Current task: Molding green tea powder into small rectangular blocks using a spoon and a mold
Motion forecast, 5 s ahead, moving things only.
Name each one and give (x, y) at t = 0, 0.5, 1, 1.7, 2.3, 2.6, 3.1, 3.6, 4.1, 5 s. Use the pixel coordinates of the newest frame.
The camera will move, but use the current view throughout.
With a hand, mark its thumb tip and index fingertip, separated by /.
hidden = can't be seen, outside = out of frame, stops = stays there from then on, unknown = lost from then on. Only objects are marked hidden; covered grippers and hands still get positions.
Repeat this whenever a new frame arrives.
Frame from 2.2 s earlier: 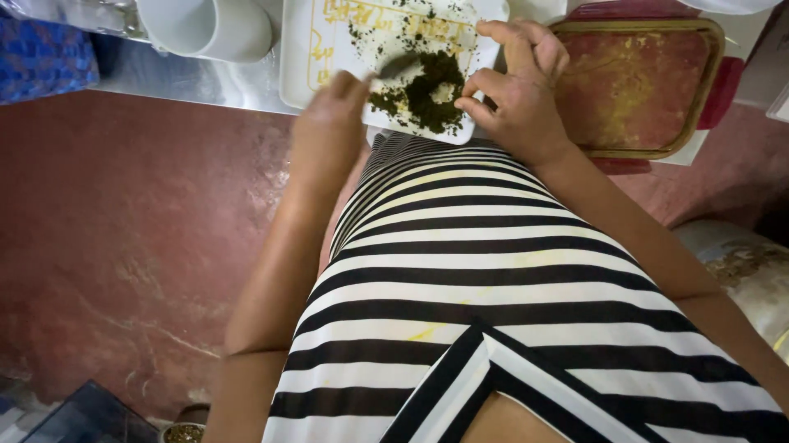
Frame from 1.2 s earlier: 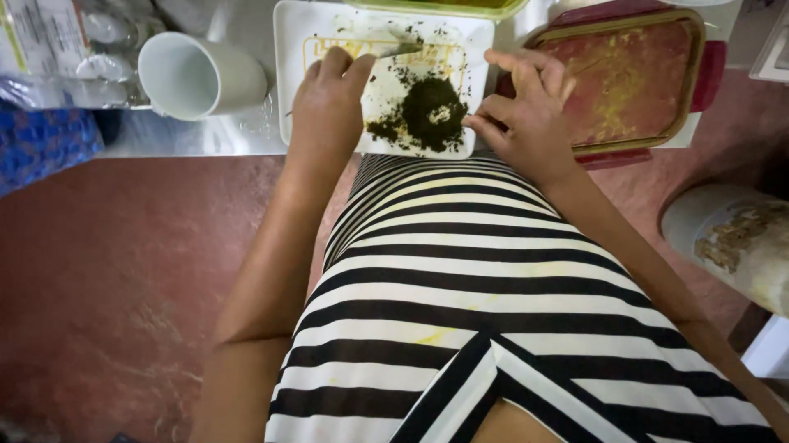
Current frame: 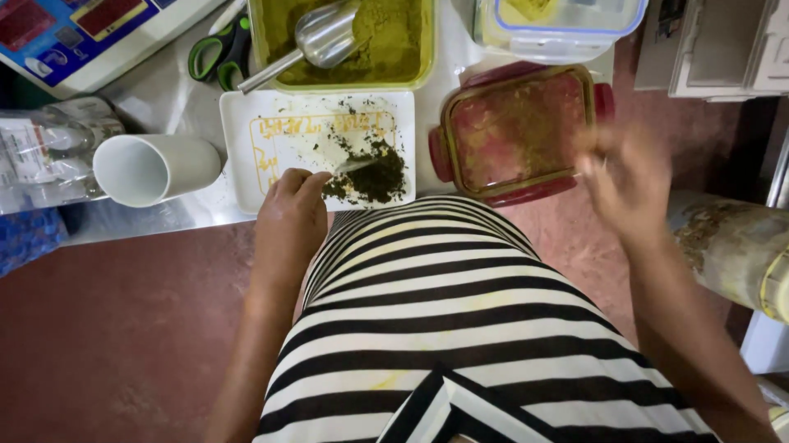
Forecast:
small metal spoon: (343, 170) (331, 157) (281, 187) (349, 183) (335, 186) (329, 179) (323, 176) (345, 183) (353, 178) (357, 177)
yellow rectangular mold: (530, 7) hidden hidden (452, 163) (405, 168) (366, 168) (352, 169) (366, 170) (369, 170) (364, 161)
left hand: (310, 200)/(326, 178) (293, 192)/(312, 169) (264, 219)/(269, 197) (335, 213)/(340, 194) (319, 212)/(324, 186) (307, 216)/(313, 183) (301, 222)/(307, 184) (323, 223)/(334, 183) (327, 221)/(345, 183) (334, 214)/(349, 181)

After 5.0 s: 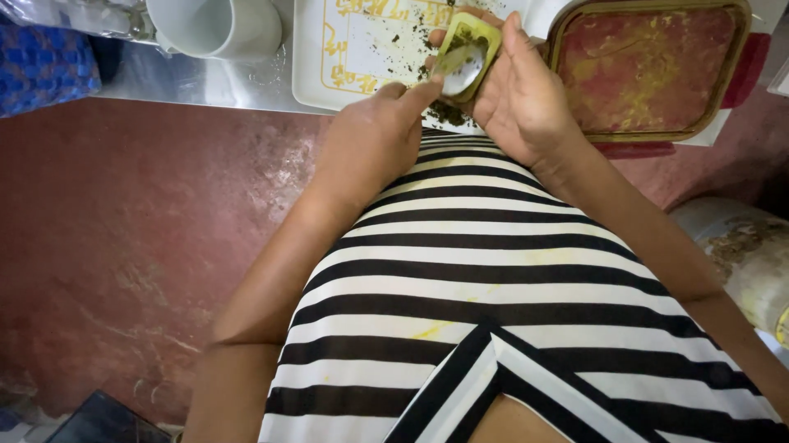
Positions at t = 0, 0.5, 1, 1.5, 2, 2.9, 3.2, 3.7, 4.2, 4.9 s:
small metal spoon: (449, 76) (398, 71) (418, 47) (391, 75) (436, 106) (414, 59) (422, 75) (417, 65) (418, 98) (416, 88)
yellow rectangular mold: (465, 57) (500, 63) (520, 92) (520, 87) (507, 83) (463, 66) (457, 62) (450, 72) (452, 68) (462, 70)
left hand: (410, 117)/(437, 81) (352, 108)/(381, 80) (371, 89)/(402, 51) (341, 111)/(375, 86) (404, 132)/(421, 115) (387, 98)/(403, 56) (389, 113)/(412, 80) (385, 95)/(405, 67) (390, 127)/(410, 99) (376, 110)/(408, 84)
right hand: (515, 17)/(460, 13) (545, 36)/(501, 23) (565, 62)/(517, 58) (567, 53)/(514, 52) (551, 48)/(501, 49) (513, 19)/(450, 18) (501, 22)/(441, 20) (493, 24)/(433, 20) (498, 25)/(443, 25) (502, 23)/(445, 27)

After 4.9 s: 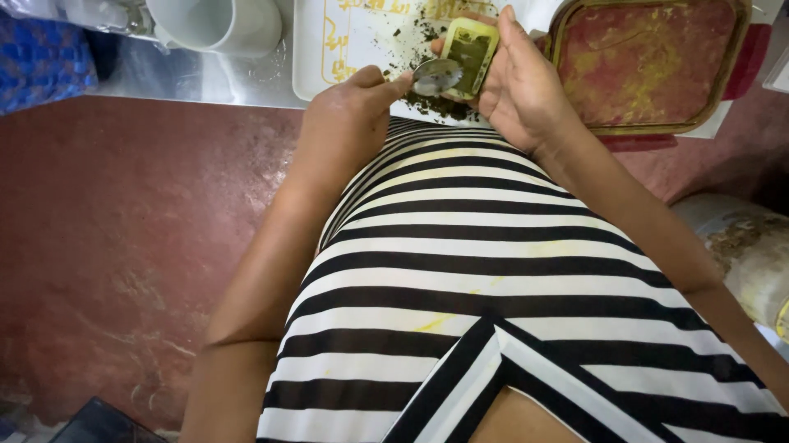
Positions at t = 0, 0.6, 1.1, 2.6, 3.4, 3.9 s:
small metal spoon: (420, 79) (428, 62) (461, 79) (442, 56) (432, 39) (423, 33)
yellow rectangular mold: (467, 59) (474, 63) (488, 39) (529, 36) (478, 53) (466, 64)
left hand: (379, 102)/(412, 74) (394, 87)/(417, 63) (431, 108)/(451, 86) (395, 76)/(426, 52) (397, 63)/(421, 38) (381, 68)/(408, 31)
right hand: (509, 10)/(450, 16) (515, 16)/(456, 25) (541, 10)/(481, 2) (593, 9)/outside (544, 6)/(468, 12) (525, 8)/(449, 16)

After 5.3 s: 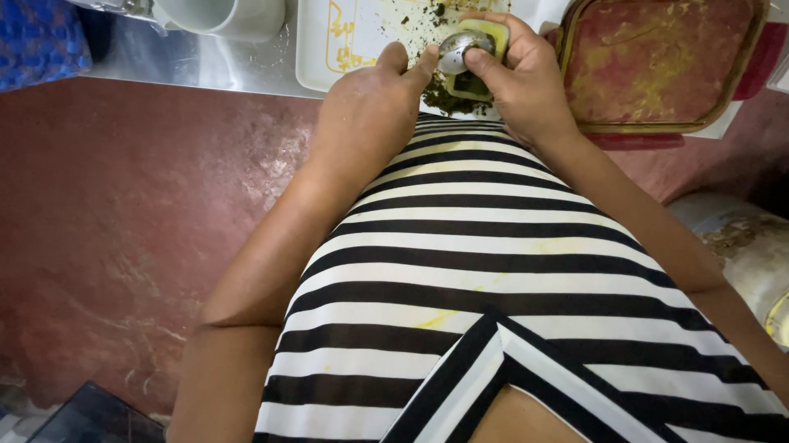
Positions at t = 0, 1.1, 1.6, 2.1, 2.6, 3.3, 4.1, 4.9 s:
small metal spoon: (446, 58) (455, 74) (463, 65) (449, 46) (454, 49) (455, 40) (401, 80) (451, 57)
yellow rectangular mold: (475, 60) (482, 44) (475, 37) (479, 40) (482, 38) (481, 35) (530, 57) (489, 59)
left hand: (400, 92)/(431, 48) (417, 100)/(445, 69) (427, 98)/(451, 66) (410, 88)/(433, 47) (418, 85)/(443, 53) (419, 82)/(444, 46) (365, 104)/(391, 73) (418, 83)/(440, 53)
right hand: (465, 52)/(464, 18) (499, 38)/(484, 4) (543, 1)/outside (541, 3)/(472, 1) (531, 13)/outside (531, 12)/outside (589, 24)/(536, 16) (549, 14)/(476, 16)

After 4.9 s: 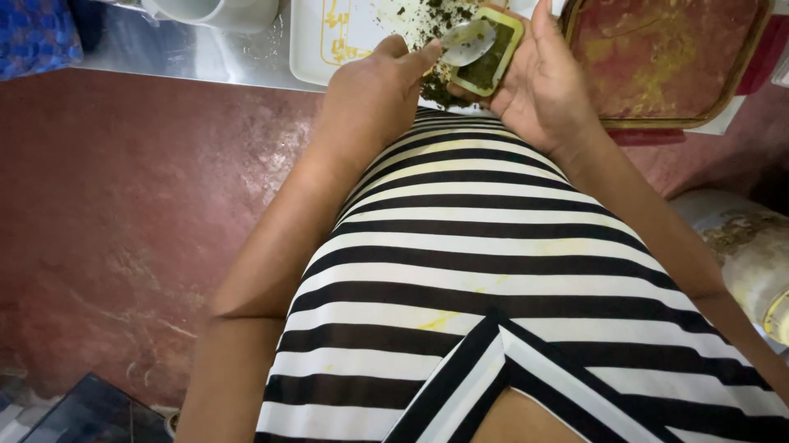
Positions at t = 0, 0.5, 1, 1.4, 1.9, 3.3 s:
small metal spoon: (449, 48) (445, 36) (451, 28) (453, 33) (466, 39) (458, 30)
yellow rectangular mold: (487, 50) (488, 35) (486, 20) (484, 22) (490, 30) (492, 23)
left hand: (414, 74)/(438, 44) (404, 68)/(430, 35) (407, 74)/(437, 29) (409, 83)/(439, 36) (411, 100)/(453, 44) (409, 89)/(443, 31)
right hand: (548, 3)/(473, 5) outside outside outside outside outside

